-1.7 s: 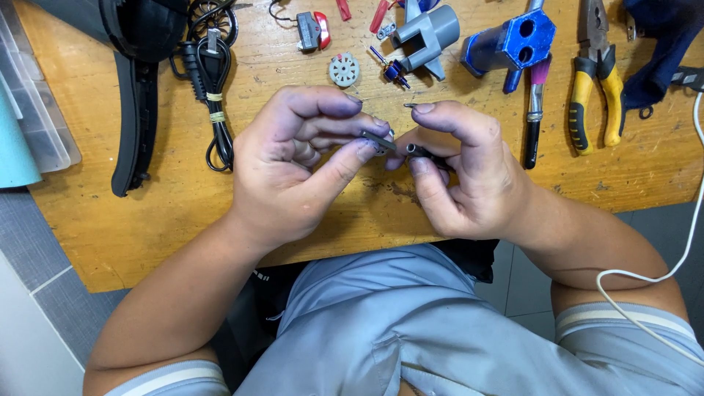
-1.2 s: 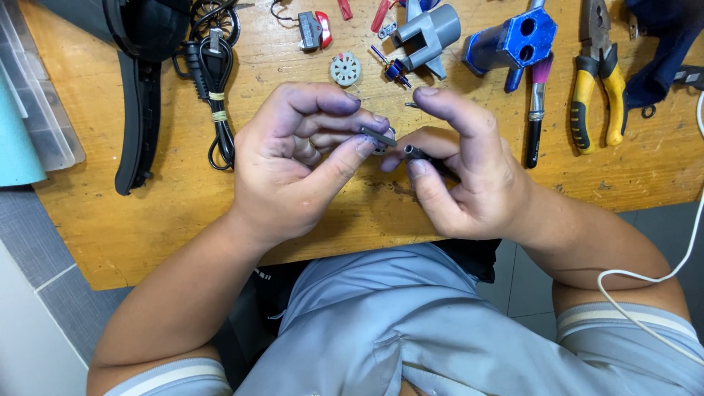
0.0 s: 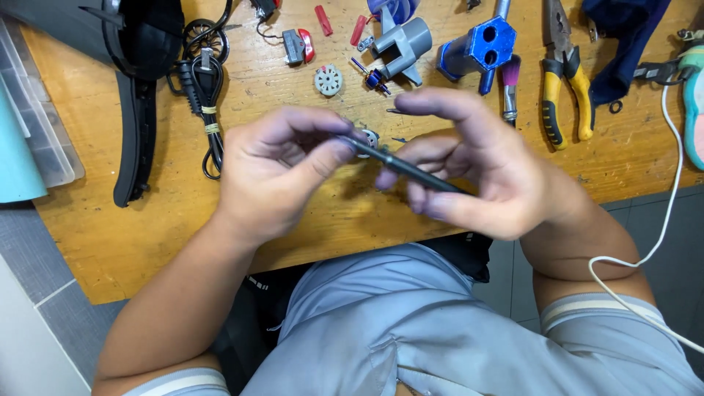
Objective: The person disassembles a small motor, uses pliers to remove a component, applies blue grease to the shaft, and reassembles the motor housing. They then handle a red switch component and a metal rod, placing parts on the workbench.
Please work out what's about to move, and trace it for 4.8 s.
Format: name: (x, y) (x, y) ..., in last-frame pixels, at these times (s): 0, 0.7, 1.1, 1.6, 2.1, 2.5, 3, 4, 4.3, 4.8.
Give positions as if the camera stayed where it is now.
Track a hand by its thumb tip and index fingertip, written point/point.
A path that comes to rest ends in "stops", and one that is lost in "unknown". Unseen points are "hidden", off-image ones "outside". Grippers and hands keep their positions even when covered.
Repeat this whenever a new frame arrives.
black precision screwdriver: (424, 178) (416, 154) (397, 150) (398, 149) (395, 148) (394, 140) (390, 119) (372, 122) (378, 131) (379, 125)
gray cylindrical motor housing: (366, 141) (360, 154) (356, 150) (356, 146) (353, 145) (353, 153) hidden hidden hidden hidden
blue hexagonal metal block: (476, 49) (476, 49) (476, 49) (476, 49) (476, 49) (476, 49) (476, 49) (486, 57) (468, 107) (518, 105)
long dark screwdriver bit: (350, 141) (368, 170) (365, 165) (368, 166) (360, 160) (360, 158) hidden hidden hidden hidden
left hand: (347, 149)/(346, 131) (372, 171)/(375, 116) (366, 162)/(372, 122) (362, 159)/(370, 126) (361, 159)/(367, 124) (365, 164)/(375, 123) (372, 143)/(385, 131) (364, 140)/(384, 117) (361, 140)/(384, 124) (366, 139)/(385, 124)
right hand: (434, 205)/(413, 113) (396, 169)/(395, 147) (377, 151)/(377, 142) (379, 153)/(380, 146) (373, 149)/(374, 141) (372, 152)/(381, 132) (397, 172)/(397, 93) (483, 102)/(517, 24) (474, 151)/(483, 67) (516, 167)/(550, 38)

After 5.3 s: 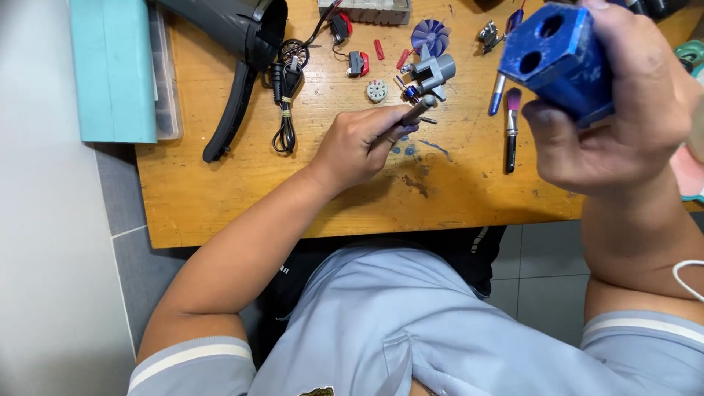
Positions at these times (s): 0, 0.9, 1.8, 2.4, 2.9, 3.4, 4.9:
black precision screwdriver: (410, 116) (390, 104) (408, 115) (388, 102) (389, 109) (395, 116) (412, 124)
blue hexagonal metal block: (561, 62) (479, 63) (487, 93) (488, 59) (480, 69) (477, 74) (540, 80)
left hand: (403, 128)/(415, 112) (393, 120)/(407, 113) (392, 125)/(413, 108) (394, 121)/(406, 109) (392, 124)/(404, 118) (395, 127)/(406, 124) (400, 132)/(413, 122)
right hand: (527, 111)/(582, 12) (476, 86)/(478, 36) (489, 132)/(508, 76) (481, 82)/(496, 27) (473, 84)/(478, 46) (472, 90)/(476, 57) (525, 117)/(576, 38)

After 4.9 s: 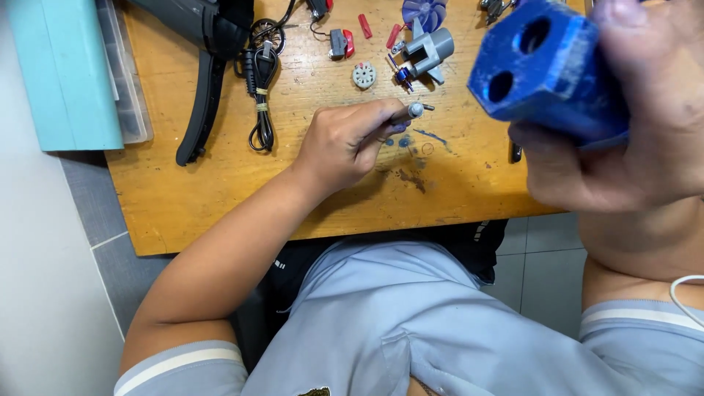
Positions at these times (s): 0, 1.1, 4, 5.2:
black precision screwdriver: (403, 116) (379, 103) (342, 63) (345, 67)
gray cylindrical motor housing: (388, 127) (388, 127) (388, 127) (367, 98)
blue hexagonal metal block: (550, 75) (519, 76) hidden (453, 123)
left hand: (390, 123)/(404, 113) (385, 121)/(399, 115) (350, 98)/(348, 82) (350, 90)/(393, 103)
right hand: (530, 118)/(599, 22) (510, 120)/(543, 28) unknown

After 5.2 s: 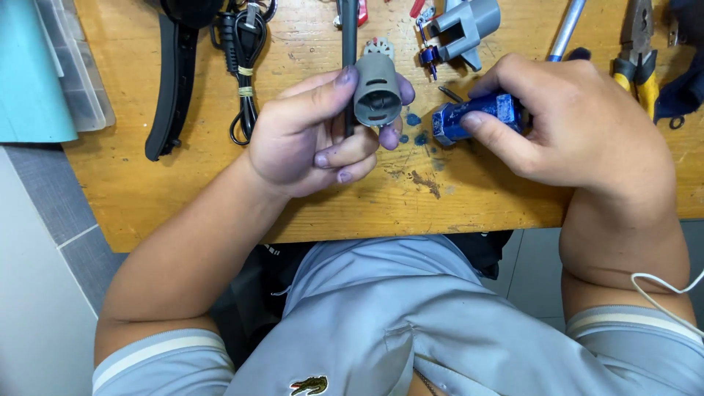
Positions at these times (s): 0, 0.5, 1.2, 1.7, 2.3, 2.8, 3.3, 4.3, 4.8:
black precision screwdriver: (349, 49) (355, 50) (440, 97) (512, 134) (505, 137) (477, 150) (440, 129) (425, 117) (426, 119)
gray cylindrical motor housing: (376, 92) (386, 87) (410, 127) (408, 130) (408, 128) (408, 129) hidden hidden hidden
blue hexagonal metal block: (479, 119) (477, 120) (494, 121) (463, 124) (463, 124) hidden hidden outside (627, 152)
left hand: (355, 83)/(409, 100) (361, 72)/(409, 104) (411, 148)/(397, 109) (413, 147)/(389, 117) (415, 144)/(392, 114) (417, 143)/(391, 115) (404, 127)/(429, 115) (418, 126)/(429, 116) (414, 124)/(430, 114)
right hand: (474, 120)/(481, 94) (471, 125)/(480, 98) (475, 155)/(489, 84) (516, 140)/(518, 113) (506, 141)/(507, 118) (461, 158)/(463, 132) (435, 160)/(441, 112) (668, 196)/outside (629, 212)/outside

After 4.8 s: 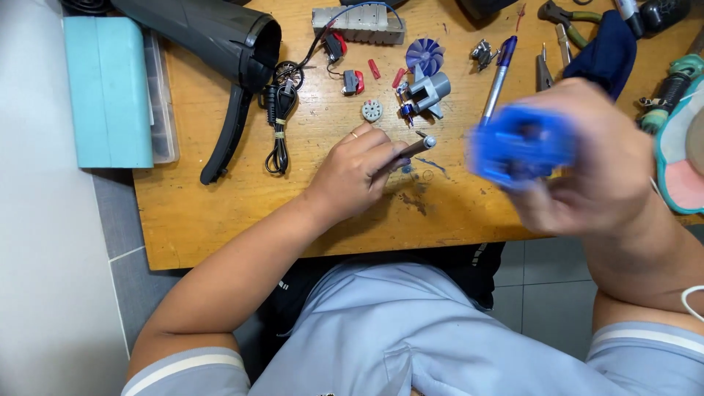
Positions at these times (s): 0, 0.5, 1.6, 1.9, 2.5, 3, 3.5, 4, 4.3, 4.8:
blue hexagonal metal block: (524, 146) (535, 126) (516, 132) (493, 141) (487, 149) (578, 128) (517, 130) (516, 123) (528, 125) (522, 115)
left hand: (401, 157)/(411, 148) (402, 157)/(410, 149) (403, 158)/(409, 149) (401, 157)/(409, 150) (403, 157)/(407, 151) (403, 158)/(407, 149) (398, 157)/(403, 153) (396, 156)/(401, 155) (396, 156)/(397, 158) (391, 153)/(395, 156)
right hand: (529, 177)/(555, 111) (528, 185)/(549, 97) (527, 166)/(547, 89) (506, 164)/(512, 102) (495, 173)/(505, 106) (556, 175)/(598, 81) (514, 167)/(542, 83) (513, 164)/(541, 80) (510, 171)/(540, 83) (515, 157)/(546, 79)

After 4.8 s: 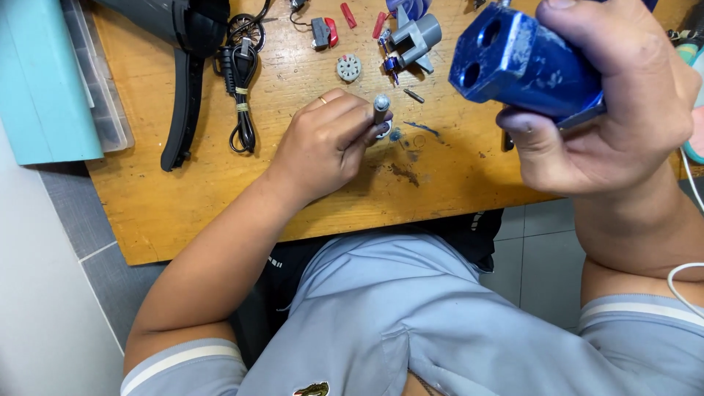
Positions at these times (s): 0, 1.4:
right hand: (517, 120)/(558, 11) (506, 117)/(536, 14)

